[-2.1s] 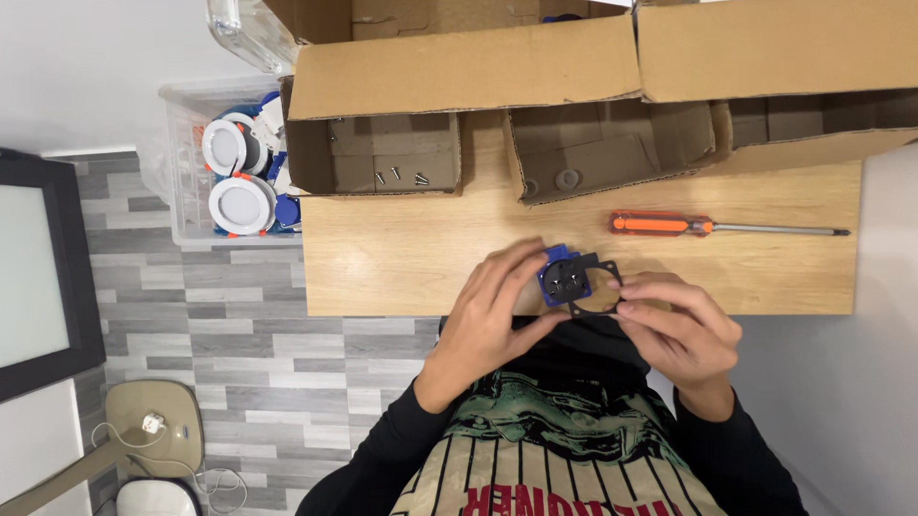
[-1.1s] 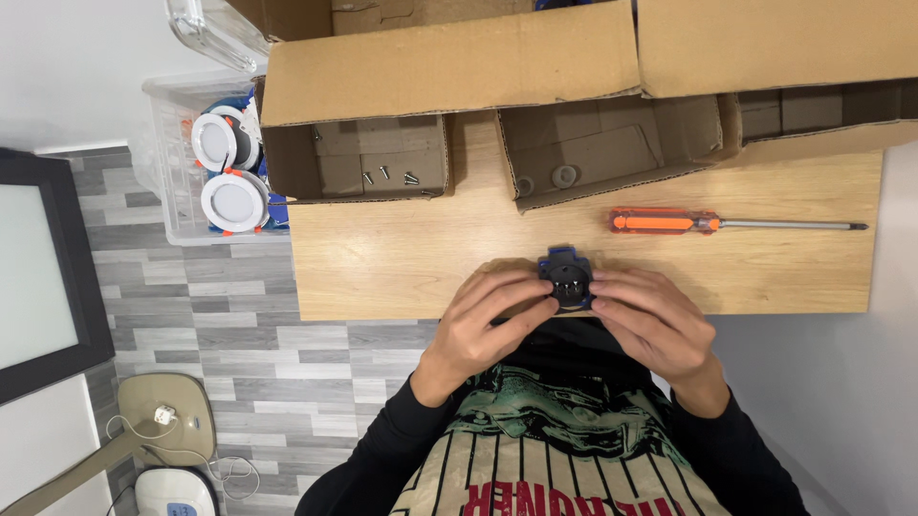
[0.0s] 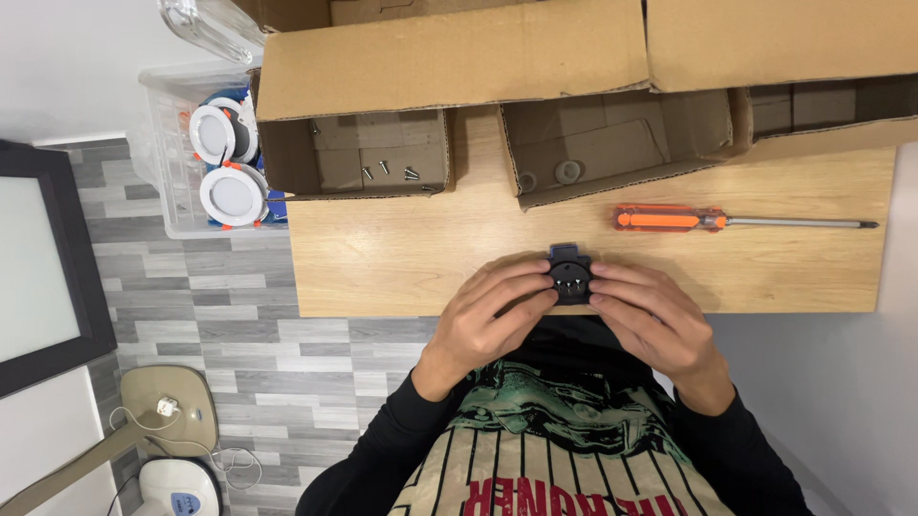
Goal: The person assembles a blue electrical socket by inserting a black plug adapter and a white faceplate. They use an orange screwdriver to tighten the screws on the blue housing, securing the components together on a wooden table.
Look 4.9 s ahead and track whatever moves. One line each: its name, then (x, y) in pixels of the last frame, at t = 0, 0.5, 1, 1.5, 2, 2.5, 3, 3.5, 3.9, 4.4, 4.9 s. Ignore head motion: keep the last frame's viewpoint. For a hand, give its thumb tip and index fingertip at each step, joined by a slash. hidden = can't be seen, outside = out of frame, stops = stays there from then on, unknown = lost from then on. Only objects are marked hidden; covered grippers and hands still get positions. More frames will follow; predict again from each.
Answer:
blue socket cover with black insert: (569, 277) (567, 277) (566, 276) (568, 277) (567, 279) (565, 282) (565, 289) (562, 292) (567, 304) (570, 299) (553, 294)
black square gasket: (569, 280) (567, 280) (566, 279) (568, 279) (567, 282) (565, 285) (564, 292) (560, 291) (565, 302) (570, 299) (553, 293)
left hand: (555, 294)/(564, 295) (565, 304)/(554, 287) (566, 304)/(549, 285) (563, 306)/(553, 295) (553, 299)/(553, 300) (540, 305)/(547, 307) (572, 325)/(552, 254) (570, 305)/(557, 254) (582, 340)/(565, 281) (557, 295)/(547, 283) (542, 286)/(530, 288)
right hand: (584, 286)/(583, 293) (590, 287)/(586, 289) (586, 285)/(587, 286) (587, 284)/(583, 286) (588, 293)/(587, 294) (589, 299)/(583, 306) (607, 277)/(601, 267) (588, 272)/(579, 268) (587, 277)/(584, 271) (590, 283)/(587, 280) (593, 278)/(582, 268)

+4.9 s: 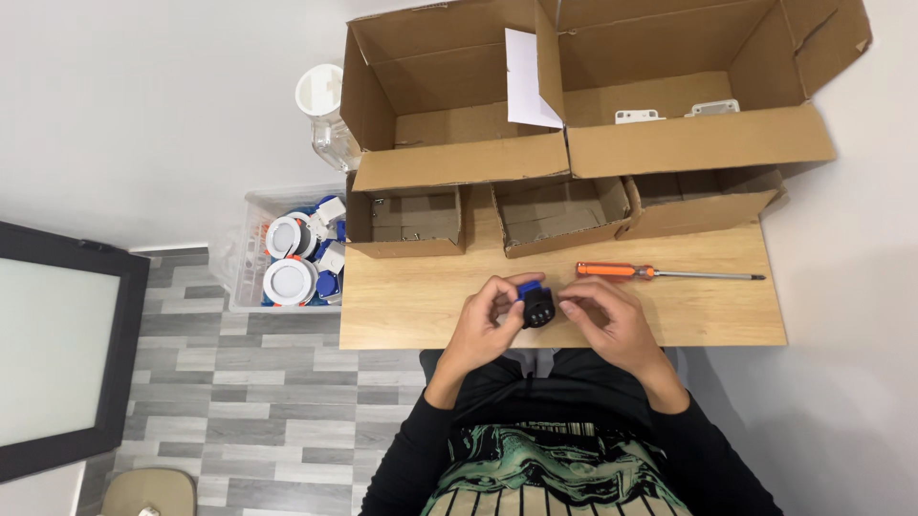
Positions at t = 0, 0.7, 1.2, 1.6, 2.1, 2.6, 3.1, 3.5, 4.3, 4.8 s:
blue socket cover with black insert: (535, 305) (522, 293) (530, 292) (531, 290) (512, 285) (493, 298) (497, 300) (502, 299) (527, 311) (528, 310)
black square gasket: (535, 304) (522, 293) (530, 292) (531, 289) (512, 285) (498, 298) hidden hidden hidden hidden
white socket housing: (713, 109) (707, 109) (704, 109) (716, 81) (663, 155) (558, 319) (548, 318) (536, 309) (542, 299) (542, 298)
left hand: (528, 302)/(519, 304) (513, 297)/(504, 299) (523, 300)/(514, 302) (523, 298)/(515, 298) (498, 292)/(494, 256) (501, 328)/(486, 281) (509, 328)/(496, 284) (511, 322)/(499, 288) (532, 323)/(533, 297) (537, 327)/(535, 299)
right hand: (565, 301)/(557, 293) (645, 92)/(675, 65) (689, 123)/(693, 120) (707, 86)/(715, 66) (666, 200)/(683, 116) (571, 353)/(540, 296) (561, 347)/(520, 299) (538, 355)/(516, 281) (550, 336)/(533, 291) (551, 334)/(532, 291)

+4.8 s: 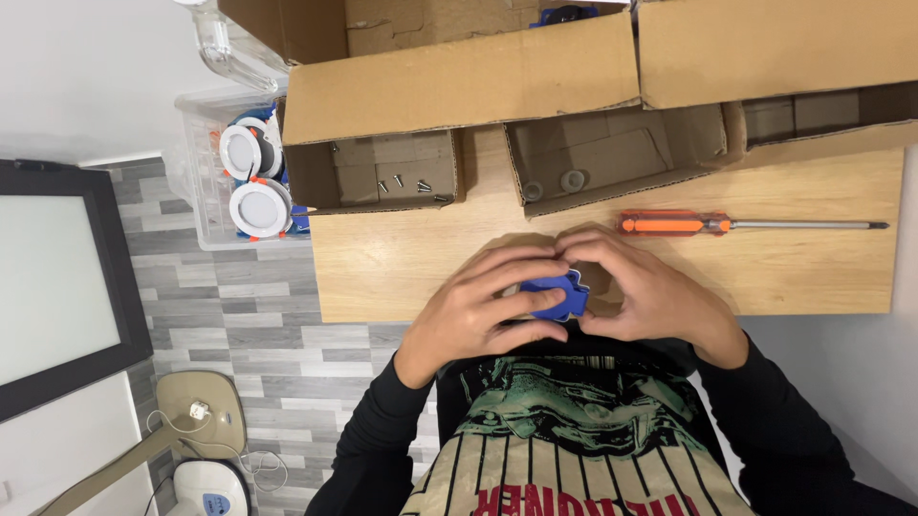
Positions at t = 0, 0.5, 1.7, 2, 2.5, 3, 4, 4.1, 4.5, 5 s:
blue socket cover with black insert: (554, 295) (555, 293) (563, 299) (562, 301) (559, 295) (553, 290) (548, 292) (549, 293) (546, 298) (550, 323)
white round grommet: (572, 179) (572, 179) (579, 179) (575, 174) (639, 252) (625, 295) (593, 291) (593, 291) (590, 295) (595, 304)
left hand: (569, 336)/(568, 300) (568, 316)/(564, 298) (559, 252)/(573, 244) (549, 248)/(572, 245) (555, 261)/(554, 242) (586, 330)/(571, 292) (576, 317)/(562, 288) (577, 318)/(562, 288) (579, 324)/(561, 295) (584, 333)/(572, 334)
right hand: (580, 310)/(558, 264) (579, 307)/(559, 259) (577, 191)/(589, 180) (566, 198)/(582, 181) (642, 285)/(629, 260) (627, 313)/(625, 288) (599, 296)/(597, 291) (595, 297)/(592, 292) (595, 298)/(592, 296) (594, 313)/(596, 293)

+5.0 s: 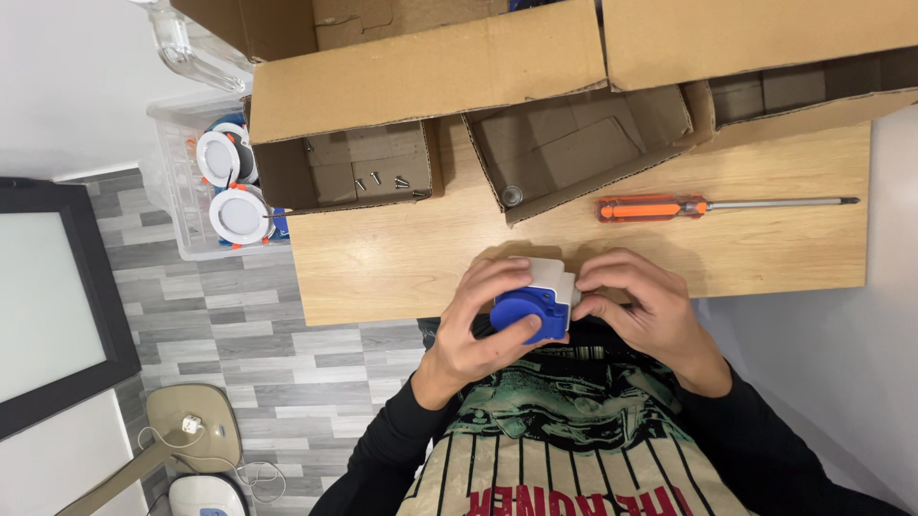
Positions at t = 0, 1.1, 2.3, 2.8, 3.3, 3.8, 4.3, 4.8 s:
blue socket cover with black insert: (528, 314) (521, 284) (537, 273) (528, 274) (533, 277) stops
white socket housing: (546, 285) (539, 265) hidden hidden hidden (505, 280) stops
white round grommet: (577, 294) (565, 269) hidden hidden hidden hidden hidden hidden
orange screwdriver: (697, 206) (697, 206) (532, 186) (131, 165) (175, 202) (489, 215) (697, 232) (711, 241)
small metal screw: hidden hidden hidden hidden hidden (367, 194) (468, 224) (474, 251)
left hand: (564, 323)/(549, 323) (559, 314)/(527, 280) (570, 283)/(562, 258) (554, 267)/(553, 261) (575, 292)/(557, 262) (469, 328)/(446, 288) (459, 261)/(433, 232) (473, 261)/(465, 251)
right hand: (574, 303)/(575, 282) (626, 246)/(656, 208) (658, 227)/(639, 159) (416, 205)/(398, 187) (383, 197)/(375, 184) (681, 177)/(647, 128) (863, 227)/(777, 166) (878, 290)/(783, 191)

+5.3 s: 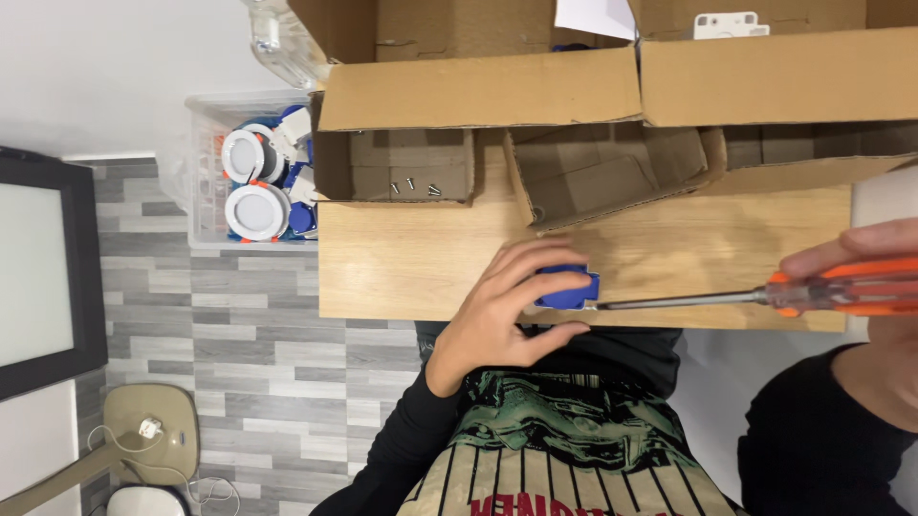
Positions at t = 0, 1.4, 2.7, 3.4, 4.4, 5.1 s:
blue socket cover with black insert: (567, 287) (593, 291) stops
white socket housing: (564, 294) (587, 285) (578, 290) stops
orange screwdriver: (785, 294) (713, 277) (718, 286) (770, 297) (737, 285) (779, 327)
small metal screw: (591, 307) (633, 274) (677, 265) hidden hidden hidden
left hand: (583, 321)/(586, 288) (614, 327)/(614, 273) (613, 323)/(613, 262) (610, 319)/(616, 272) (602, 317)/(610, 272) (620, 320)/(621, 273)
right hand: outside/(847, 235) (702, 320)/(746, 252) (763, 314)/(704, 333) (638, 355)/(699, 281) (721, 338)/(715, 293) (657, 319)/(698, 272)

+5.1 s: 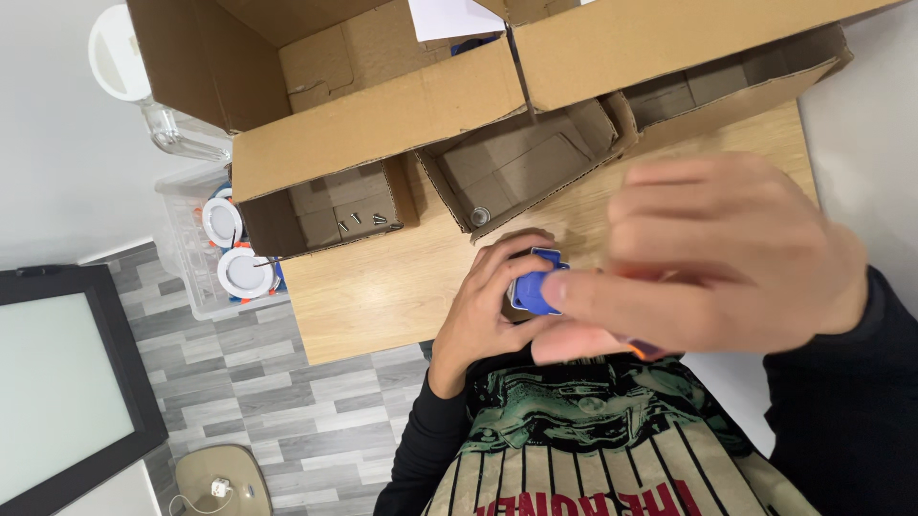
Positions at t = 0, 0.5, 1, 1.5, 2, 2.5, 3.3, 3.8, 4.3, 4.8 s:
blue socket cover with black insert: (536, 287) (537, 285) (541, 286) (541, 287) (538, 283) (532, 281) (529, 288) (527, 284) (512, 303) (512, 303)
white socket housing: (524, 288) (524, 288) (525, 288) (525, 288) (524, 288) (523, 291) (516, 302) (515, 297) (491, 307) (491, 307)
orange screwdriver: (643, 315) (626, 305) (611, 296) (614, 309) (633, 288) (512, 188) (304, 193) (367, 192) (620, 156) (673, 197)
small metal screw: hidden hidden hidden hidden hidden hidden hidden (259, 225) (407, 197) (439, 254)
left hand: (566, 311)/(552, 265) (562, 312)/(551, 263) (564, 311)/(550, 265) (567, 318)/(550, 263) (566, 322)/(548, 260) (563, 317)/(535, 256) (548, 309)/(530, 257) (549, 318)/(531, 258) (449, 317)/(432, 289) (446, 288)/(418, 255)
right hand: (540, 328)/(551, 281) (662, 323)/(567, 324) (532, 339)/(569, 303) (683, 293)/(597, 330) (653, 331)/(612, 262) (592, 213)/(548, 152) (337, 212)/(328, 184) (405, 200)/(402, 173) (713, 163)/(686, 117) (785, 182)/(739, 150)

